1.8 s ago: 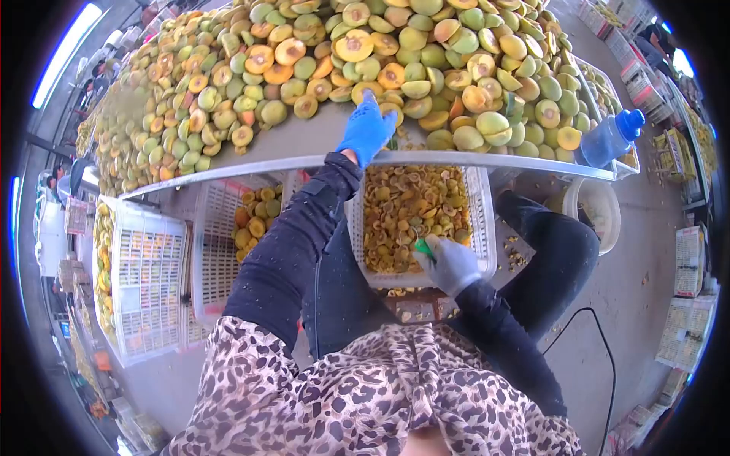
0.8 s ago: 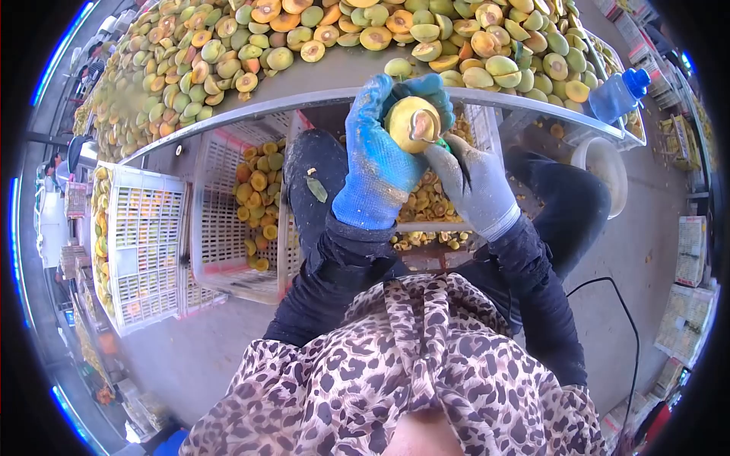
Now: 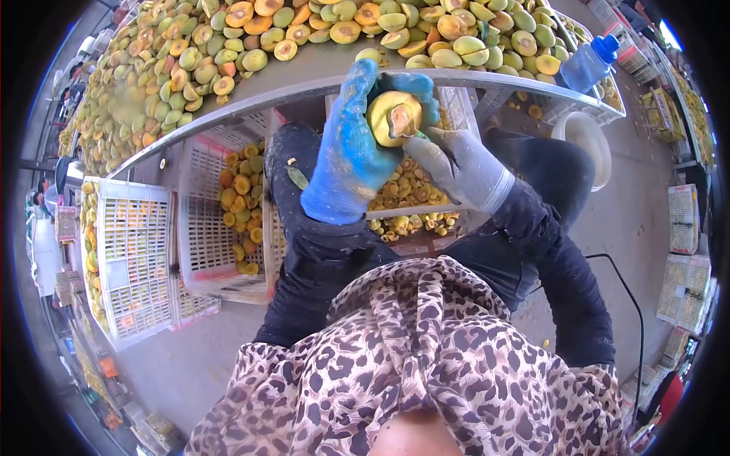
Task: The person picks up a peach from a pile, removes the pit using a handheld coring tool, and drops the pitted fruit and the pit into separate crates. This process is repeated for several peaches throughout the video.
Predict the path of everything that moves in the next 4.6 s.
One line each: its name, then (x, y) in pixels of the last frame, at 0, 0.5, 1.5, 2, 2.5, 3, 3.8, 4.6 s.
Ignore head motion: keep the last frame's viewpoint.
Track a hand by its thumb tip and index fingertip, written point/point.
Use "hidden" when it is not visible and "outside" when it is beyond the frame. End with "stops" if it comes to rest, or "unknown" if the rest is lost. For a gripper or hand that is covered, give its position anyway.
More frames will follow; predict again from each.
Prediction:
green-handled coring tool: (420, 136) (414, 175) (392, 180) (405, 110) (452, 142) (421, 159) (406, 124) (416, 132)
yellow-green peach half: (395, 117) (390, 121) (373, 112) (371, 116) (225, 161) hidden hidden hidden
green-skinned peach half: (368, 57) (368, 57) (368, 57) (368, 57) (368, 57) (372, 53) (380, 99) (398, 107)
left hand: (367, 74)/(406, 89) (361, 65)/(412, 106) (348, 82)/(367, 87) (345, 96)/(362, 91) (238, 157)/(232, 152) (380, 57)/(376, 46) (332, 70)/(380, 70) (352, 65)/(396, 78)
right hand: (408, 143)/(409, 154) (402, 142)/(418, 194) (380, 162)/(392, 193) (406, 118)/(418, 114) (441, 143)/(459, 144) (418, 161)/(426, 158) (392, 131)/(398, 138) (403, 137)/(400, 155)

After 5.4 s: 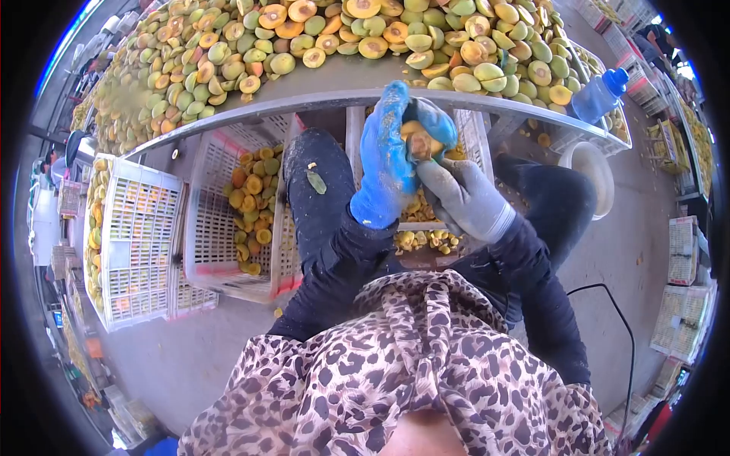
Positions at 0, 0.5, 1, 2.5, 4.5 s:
green-handled coring tool: (431, 163) (450, 170) (442, 139) (459, 122) (428, 133)
green-skinned peach half: (420, 140) (415, 117) (414, 152) hidden hidden
pale yellow peach half: (372, 47) (372, 47) (372, 47) (411, 70) (394, 136)
left hand: (385, 92)/(421, 117) (392, 86)/(424, 90) (413, 148)/(408, 128) (391, 68)/(407, 55) (370, 114)/(378, 107)
right hand: (423, 165)/(423, 191) (448, 149)/(446, 197) (444, 145)/(459, 145) (446, 127)/(459, 129) (420, 137)/(433, 135)

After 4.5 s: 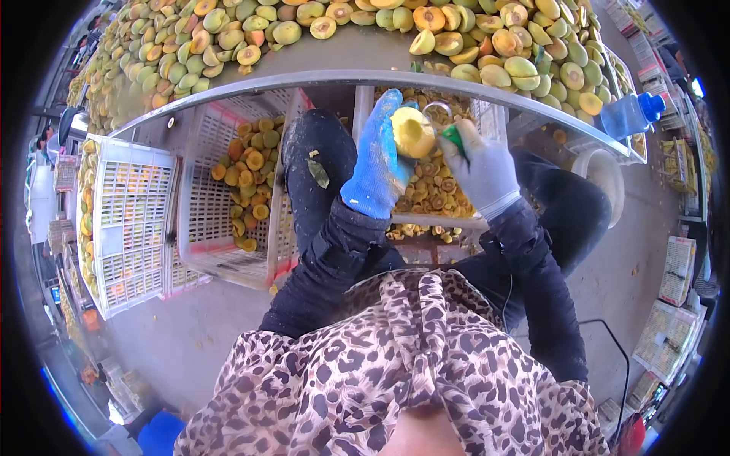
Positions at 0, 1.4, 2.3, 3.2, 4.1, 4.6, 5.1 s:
green-handled coring tool: (452, 135) (481, 106) (460, 154) (457, 174) (453, 191) (453, 193) (463, 142)
yellow-orange peach half: (429, 18) (457, 48) (458, 128) (458, 150) (459, 172) (441, 154) (416, 118)
left hand: (387, 104)/(396, 94) (462, 50)/(453, 38) (417, 59)/(473, 98) (429, 76)/(482, 122) (464, 118)/(473, 153) (438, 93)/(439, 125) (399, 100)/(418, 89)
right hand: (443, 139)/(457, 137) (477, 113)/(470, 124) (453, 156)/(448, 170) (455, 167)/(458, 205) (444, 187)/(453, 203) (445, 198)/(455, 218) (452, 150)/(456, 154)

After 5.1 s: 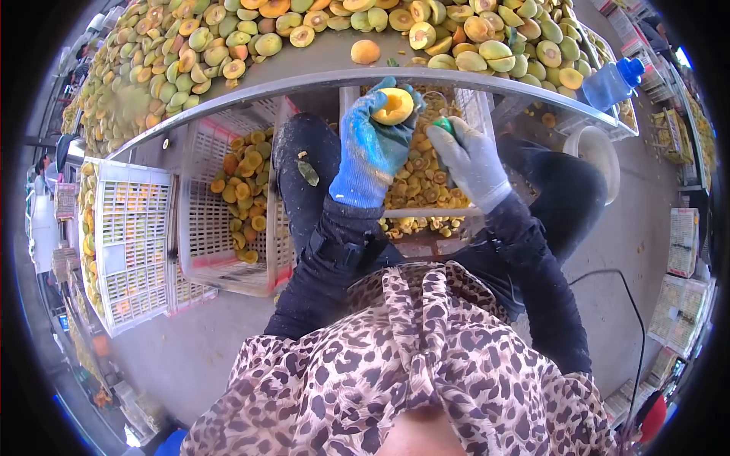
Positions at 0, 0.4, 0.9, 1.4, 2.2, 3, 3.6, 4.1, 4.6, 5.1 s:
green-handled coring tool: (443, 125) (453, 127) (457, 141) (464, 130) (452, 106) (426, 158) (451, 121) (464, 140) (449, 151) (449, 88)
yellow-orange peach half: (392, 106) (403, 124) (405, 137) (415, 182) hidden hidden hidden hidden hidden hidden
orange peach half: (365, 51) (365, 51) (365, 51) (365, 51) (372, 40) (407, 105) (386, 109) (256, 114) hidden hidden
yellow peach half: (422, 35) (422, 35) (422, 35) (422, 35) (422, 35) (422, 35) (422, 35) (422, 35) (406, 16) (422, 63)
left hand: (375, 91)/(393, 80) (384, 120)/(407, 116) (402, 138)/(403, 102) (414, 178)/(416, 179) (372, 25)/(384, 33) (396, 73)/(416, 58) (354, 89)/(385, 87) (270, 101)/(264, 95) (423, 50)/(431, 29) (406, 35)/(418, 35)
right hand: (432, 134)/(438, 138) (441, 137)/(448, 139) (445, 148)/(458, 144) (460, 136)/(472, 136) (441, 110)/(449, 116) (421, 132)/(415, 170) (439, 124)/(450, 130) (454, 137)/(470, 141) (444, 158)/(454, 156) (441, 94)/(437, 108)

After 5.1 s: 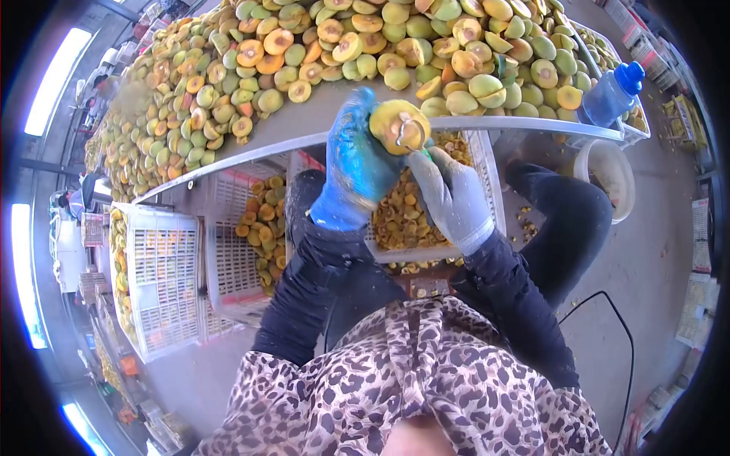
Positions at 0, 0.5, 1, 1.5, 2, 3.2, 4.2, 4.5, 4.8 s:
green-handled coring tool: (424, 153) (409, 204) (424, 256) (429, 217) (408, 182) (417, 150) (406, 209) (412, 208) (418, 238)
yellow peach half: (399, 127) (392, 179) (407, 204) (367, 167) (382, 192) hidden hidden hidden hidden
green-skinned peach half: (397, 78) (397, 78) (397, 78) (397, 78) (397, 78) (388, 124) (378, 197) (396, 190) (400, 199)
left hand: (376, 106)/(390, 100) (350, 143)/(400, 146) (388, 155)/(426, 181) (337, 143)/(363, 133) (392, 197)/(360, 165) (374, 98)/(404, 101) (328, 157)/(391, 163) (370, 133)/(410, 167) (386, 152)/(415, 181)
right hand: (415, 163)/(416, 173) (400, 211)/(412, 215) (408, 228)/(428, 268) (427, 183)/(419, 230) (404, 187)/(426, 186) (411, 160)/(413, 167) (392, 219)/(401, 210) (396, 218)/(401, 220) (402, 223)/(405, 246)

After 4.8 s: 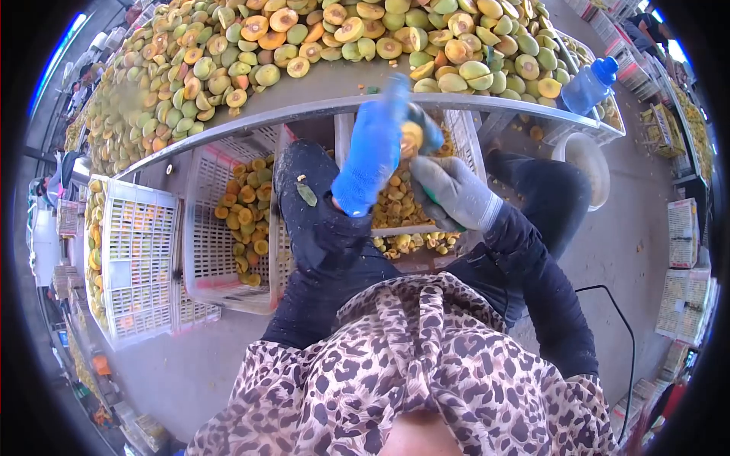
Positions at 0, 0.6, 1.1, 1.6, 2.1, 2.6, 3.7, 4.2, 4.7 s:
green-handled coring tool: (423, 182) (422, 194) (430, 143) (450, 173) (403, 194) (408, 165) (409, 150) (412, 187) (432, 154)
green-skinned peach half: (409, 139) (405, 150) (380, 149) (251, 143) hidden hidden hidden hidden hidden
yellow peach half: hidden hidden hidden hidden hidden (376, 79) (392, 125) (395, 135) (379, 127)
left hand: (402, 92)/(422, 128) (375, 102)/(411, 137) (356, 126)/(373, 125) (265, 137)/(259, 145) (353, 27)/(367, 3) (376, 85)/(374, 71) (363, 102)/(361, 89) (362, 100)/(397, 109) (387, 124)/(384, 109)
right hand: (410, 163)/(408, 195) (415, 170)/(424, 220) (421, 142)/(433, 143) (443, 171)/(458, 175) (399, 194)/(412, 193) (406, 171)/(413, 166) (395, 154)/(407, 167) (404, 159)/(415, 206) (423, 136)/(417, 172)

